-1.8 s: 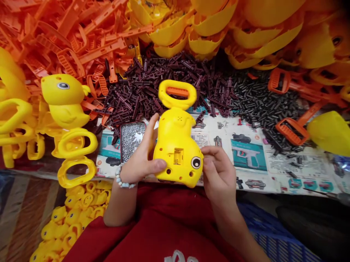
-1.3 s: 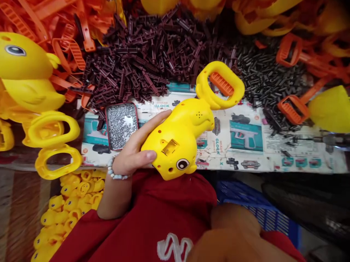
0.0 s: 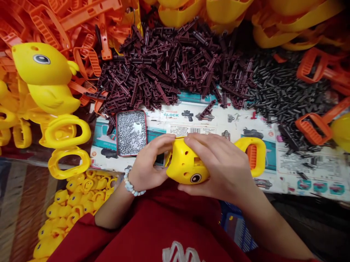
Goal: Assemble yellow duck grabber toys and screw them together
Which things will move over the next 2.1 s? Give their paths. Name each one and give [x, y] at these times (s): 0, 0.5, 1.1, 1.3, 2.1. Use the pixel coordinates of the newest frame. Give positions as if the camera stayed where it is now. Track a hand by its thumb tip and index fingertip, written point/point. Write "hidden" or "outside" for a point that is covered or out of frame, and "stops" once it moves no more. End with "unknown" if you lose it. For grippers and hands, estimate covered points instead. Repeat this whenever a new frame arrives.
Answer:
left hand: [174, 168]/[175, 140] [177, 167]/[176, 142] [177, 174]/[181, 133] [173, 173]/[179, 132] [186, 187]/[182, 136]
right hand: [176, 179]/[186, 142] [175, 179]/[185, 143] [175, 181]/[183, 144] [178, 180]/[183, 140] [208, 156]/[203, 145]

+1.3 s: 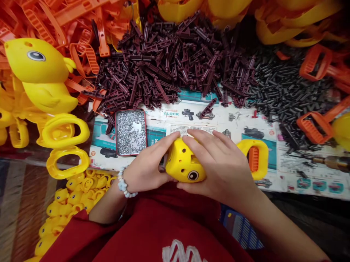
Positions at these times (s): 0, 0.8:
left hand: [174, 173]/[181, 132] [188, 188]/[183, 136]
right hand: [178, 180]/[184, 140] [210, 157]/[204, 145]

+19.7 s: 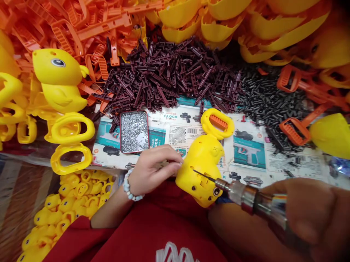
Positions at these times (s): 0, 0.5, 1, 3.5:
yellow duck grabber toy: [204, 160] [204, 160] [208, 150] [212, 158]
left hand: [177, 162]/[181, 165] [188, 168]/[191, 170] [228, 234]/[229, 193] [224, 227]/[222, 202]

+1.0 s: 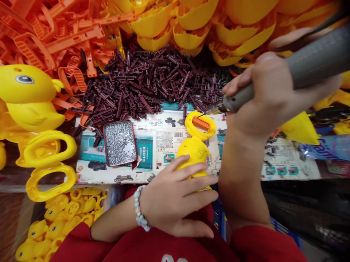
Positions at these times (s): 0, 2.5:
yellow duck grabber toy: [193, 154] [196, 162]
gray electric screwdriver: [293, 71] [321, 87]
left hand: [217, 238]/[215, 195] [210, 233]/[208, 206]
right hand: [270, 58]/[280, 53] [303, 68]/[329, 73]

